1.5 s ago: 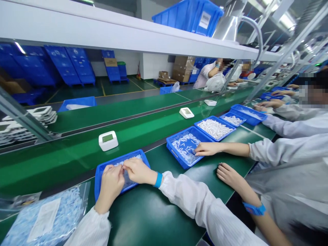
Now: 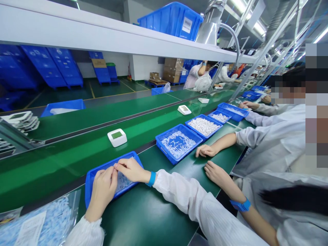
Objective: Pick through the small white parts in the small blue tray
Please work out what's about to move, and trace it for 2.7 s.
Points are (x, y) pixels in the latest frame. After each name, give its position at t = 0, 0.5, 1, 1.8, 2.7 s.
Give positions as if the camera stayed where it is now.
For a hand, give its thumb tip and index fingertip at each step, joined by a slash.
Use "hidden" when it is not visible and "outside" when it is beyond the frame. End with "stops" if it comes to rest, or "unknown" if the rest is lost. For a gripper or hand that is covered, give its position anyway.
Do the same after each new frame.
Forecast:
left hand: (115, 171)/(116, 177) (113, 170)/(115, 171) (115, 171)/(116, 176) (117, 172)/(116, 175) (116, 170)/(115, 167)

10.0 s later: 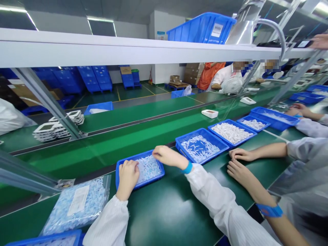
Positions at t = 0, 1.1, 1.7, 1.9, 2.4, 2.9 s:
left hand: (135, 165)/(139, 164) (135, 158)/(136, 158) (138, 160)/(138, 159) (139, 161)/(138, 158) (142, 163)/(141, 164) (141, 165)/(141, 165)
right hand: (156, 155)/(156, 156) (139, 158)/(138, 160) (140, 158)/(139, 158) (140, 158)/(140, 158) (140, 159)/(143, 162) (141, 163)/(142, 166)

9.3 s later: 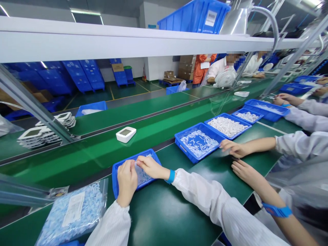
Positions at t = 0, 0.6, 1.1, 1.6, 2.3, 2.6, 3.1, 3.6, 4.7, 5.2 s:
left hand: (133, 163)/(136, 165) (134, 163)/(137, 167) (136, 164)/(136, 159) (130, 169)/(136, 165) (132, 168)/(134, 169) (132, 168)/(134, 168) (131, 169)/(134, 168) (130, 166)/(133, 166) stops

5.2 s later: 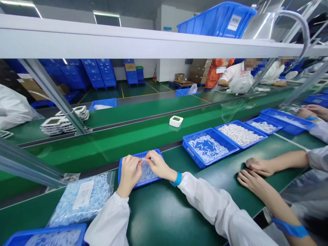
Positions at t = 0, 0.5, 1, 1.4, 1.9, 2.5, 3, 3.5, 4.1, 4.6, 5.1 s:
left hand: (140, 161)/(142, 163) (141, 162)/(143, 164) (140, 163)/(143, 166) (140, 164)/(143, 168) (141, 165)/(144, 168) (140, 162)/(144, 161) (140, 162)/(142, 161) (139, 163)/(143, 162) (139, 165)/(145, 165) (139, 164)/(145, 162) (137, 162)/(142, 156)
right hand: (147, 159)/(146, 162) (147, 160)/(147, 164) (148, 164)/(145, 168) (148, 164)/(146, 168) (147, 164)/(147, 167) (143, 160)/(145, 161) (144, 159)/(145, 160) (144, 161)/(146, 164) (147, 162)/(147, 165) (145, 161)/(146, 163) (145, 158)/(145, 160)

